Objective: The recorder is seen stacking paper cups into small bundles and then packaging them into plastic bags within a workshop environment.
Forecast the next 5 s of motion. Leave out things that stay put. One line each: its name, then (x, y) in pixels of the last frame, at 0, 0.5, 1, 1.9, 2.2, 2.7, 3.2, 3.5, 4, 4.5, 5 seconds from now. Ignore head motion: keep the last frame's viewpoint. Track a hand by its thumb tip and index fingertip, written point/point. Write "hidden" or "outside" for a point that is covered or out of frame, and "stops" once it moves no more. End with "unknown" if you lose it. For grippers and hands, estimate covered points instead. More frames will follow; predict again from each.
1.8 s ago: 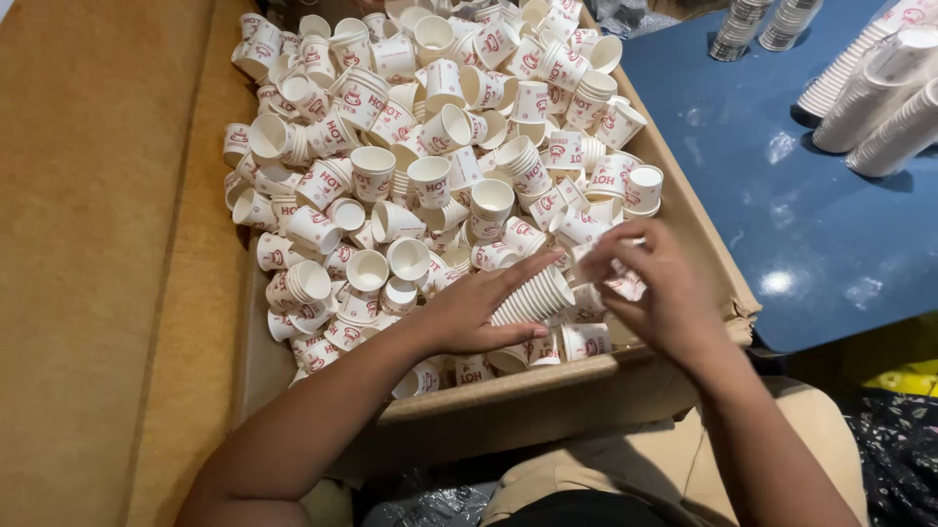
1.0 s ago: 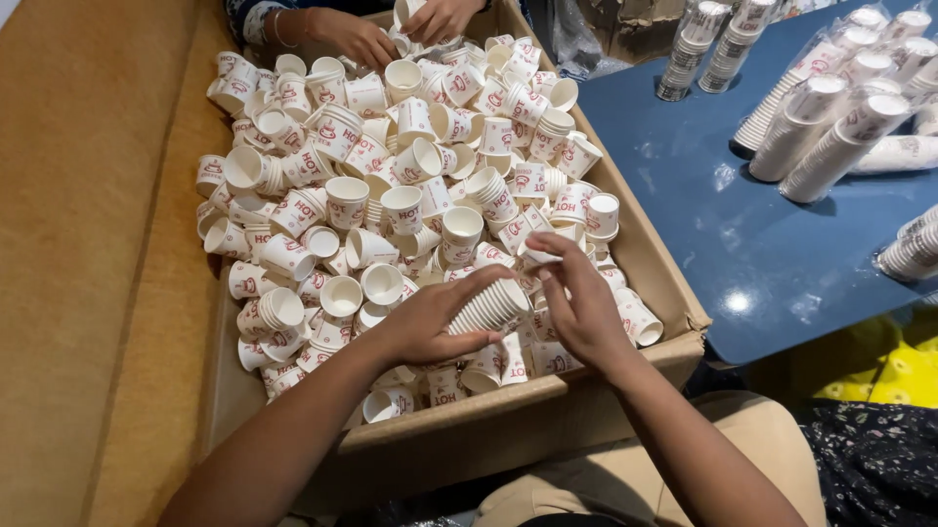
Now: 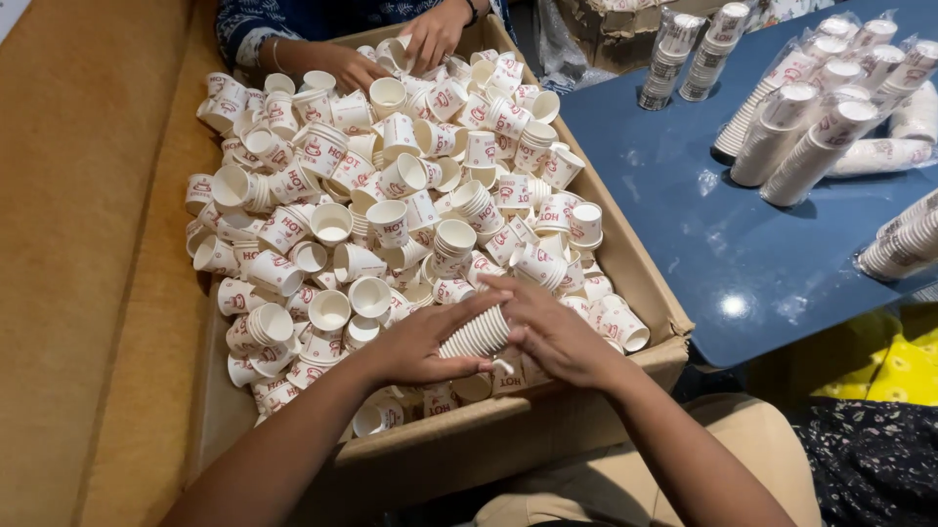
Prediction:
tall stack of paper cups: (475, 334) (473, 321) (482, 317) (478, 320) (493, 323) (488, 307) (487, 316) (489, 321) (495, 334) (511, 325) (510, 325)
white paper cup with red print: hidden hidden hidden hidden hidden hidden (540, 295) (543, 263) hidden hidden hidden
left hand: (485, 368)/(505, 294) (484, 361)/(496, 284) (487, 360)/(497, 278) (488, 359)/(499, 282) (499, 366)/(511, 284) (494, 350)/(500, 271) (494, 355)/(499, 279) (497, 356)/(505, 284) (494, 374)/(512, 292) (500, 365)/(516, 286) (502, 362)/(517, 282)
right hand: (508, 330)/(500, 329) (534, 297)/(524, 261) (542, 313)/(528, 272) (552, 313)/(545, 282) (541, 303)/(547, 279) (545, 294)/(552, 294) (534, 323)/(542, 309) (549, 288)/(559, 282) (508, 345)/(503, 334) (681, 215)/(699, 219) (878, 153)/(892, 144)

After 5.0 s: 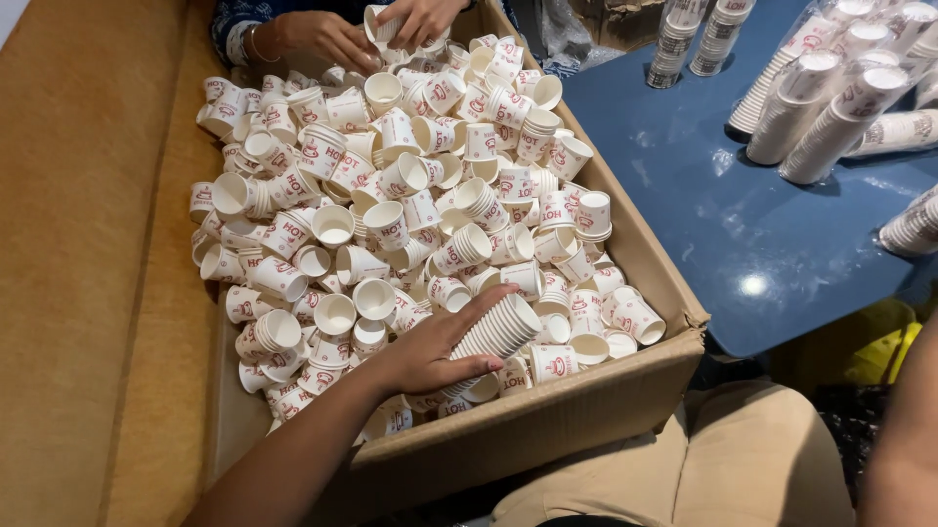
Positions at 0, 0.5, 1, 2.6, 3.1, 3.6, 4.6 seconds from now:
tall stack of paper cups: (492, 335) (484, 340) (462, 354) (742, 205) stops
left hand: (498, 366)/(510, 284) (500, 360)/(510, 278) (482, 352)/(499, 274) unknown
right hand: (886, 127)/(901, 116) (548, 285)/(541, 254) (596, 269)/(573, 287) (687, 235)/(733, 218) (735, 309)/(769, 283) (830, 304)/(874, 279) (873, 136)/(840, 136)

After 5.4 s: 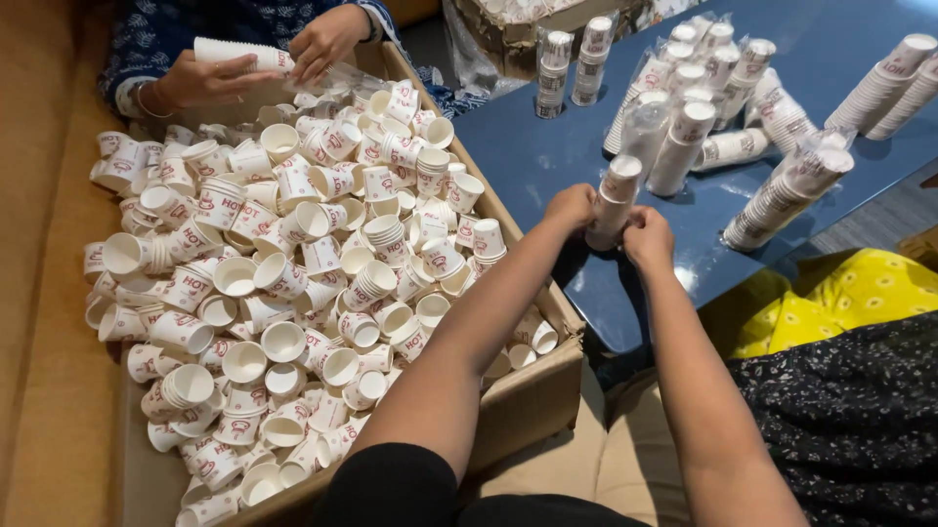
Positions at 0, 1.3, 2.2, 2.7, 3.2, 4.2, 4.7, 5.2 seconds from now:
tall stack of paper cups: (613, 202) (590, 269) (689, 264) (693, 219) (681, 177) hidden hidden hidden
clear plastic sleeve bag: (627, 173) (590, 272) (690, 267) (693, 216) (682, 177) hidden hidden hidden
left hand: (599, 209)/(597, 197) (628, 194)/(640, 178) (664, 198)/(663, 203) (641, 193)/(647, 206) (451, 436)/(460, 384) outside outside outside/(178, 520)
right hand: (631, 220)/(629, 206) (631, 208)/(629, 188) (686, 193)/(662, 193) (635, 225)/(663, 207) (637, 208)/(695, 197) (462, 346)/(469, 315) unknown

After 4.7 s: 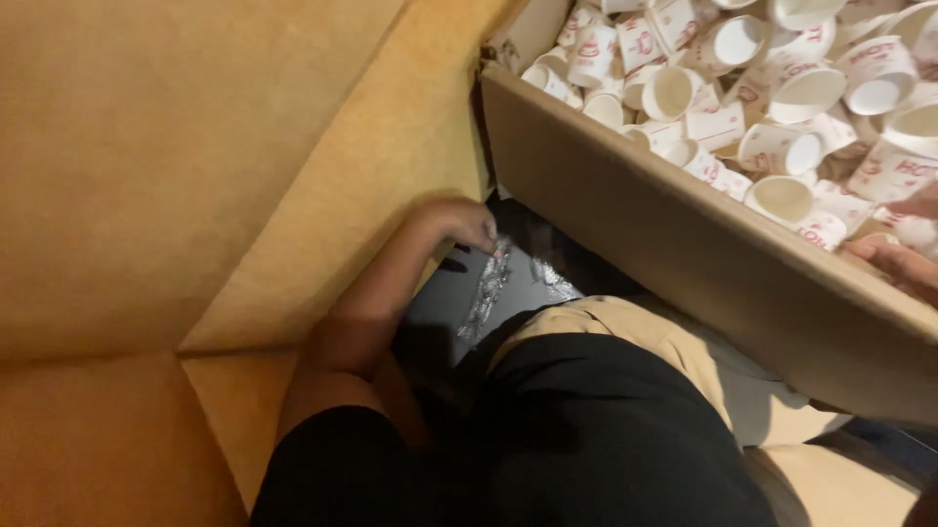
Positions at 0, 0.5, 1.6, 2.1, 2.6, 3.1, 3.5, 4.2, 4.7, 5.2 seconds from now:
short stack of paper cups: hidden hidden (874, 222) (930, 113) (931, 54) (921, 100) (915, 104) (907, 116) (916, 112) (920, 115)
left hand: (496, 257)/(496, 241) (785, 146)/(801, 142) (853, 243)/outside (925, 167)/outside outside (902, 181)/outside (927, 156)/outside (909, 166)/outside (922, 158)/outside (917, 169)/outside

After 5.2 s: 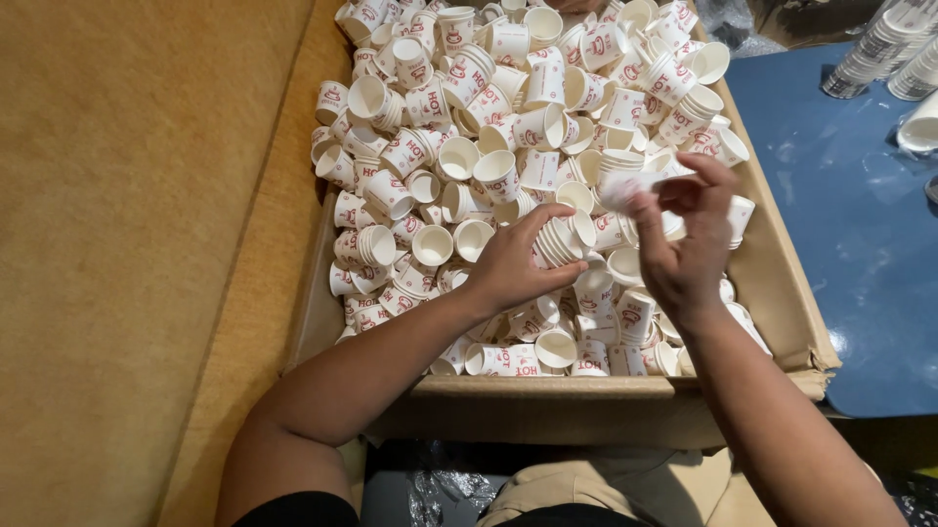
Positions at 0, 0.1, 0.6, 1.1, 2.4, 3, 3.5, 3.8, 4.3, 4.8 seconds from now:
short stack of paper cups: (557, 242) (561, 255) (548, 240) (557, 240) (552, 260) (544, 236) (557, 224) (559, 229) stops
white paper cup with red print: (626, 190) (580, 245) hidden hidden hidden hidden hidden hidden hidden hidden
white paper cup with red print: hidden hidden hidden hidden hidden (614, 204) (576, 214) (576, 223) hidden hidden
left hand: (586, 274)/(572, 211) (585, 288)/(577, 212) (584, 269)/(564, 221) (589, 273)/(574, 189) (574, 289)/(576, 210) (582, 260)/(564, 187) (570, 241)/(560, 200) (576, 254)/(564, 193) (593, 268)/(588, 200) (576, 239)/(580, 202)
right hand: (629, 202)/(655, 163) (589, 233)/(593, 186) (590, 244)/(605, 187) (581, 235)/(593, 188) (573, 249)/(566, 201) (617, 228)/(625, 192) (586, 317)/(597, 281) (611, 264)/(621, 235) (639, 242)/(655, 213) (622, 272)/(628, 263)

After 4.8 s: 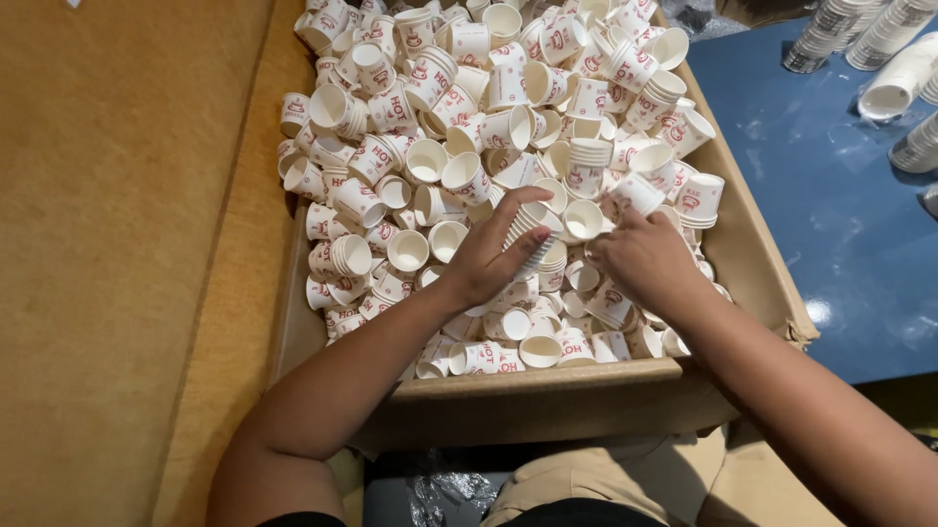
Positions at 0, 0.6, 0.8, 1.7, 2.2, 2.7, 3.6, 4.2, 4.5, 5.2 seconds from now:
short stack of paper cups: (529, 230) (541, 242) (527, 227) (531, 248) (537, 244) (514, 218) (525, 258) (527, 217) (531, 246) (524, 220)
left hand: (544, 234)/(546, 197) (566, 273)/(565, 207) (553, 246)/(543, 197) (557, 278)/(552, 220) (561, 281)/(562, 188) (540, 235)/(527, 179) (546, 288)/(550, 229) (551, 244)/(541, 165) (554, 274)/(554, 200) (546, 239)/(537, 174)
right hand: (596, 263)/(601, 253) (588, 233)/(578, 234) (605, 257)/(591, 245) (578, 241)/(589, 242) (575, 223)/(601, 172) (582, 212)/(577, 166) (550, 229)/(538, 188) (584, 203)/(618, 157) (551, 237)/(542, 191) (567, 223)/(575, 173)

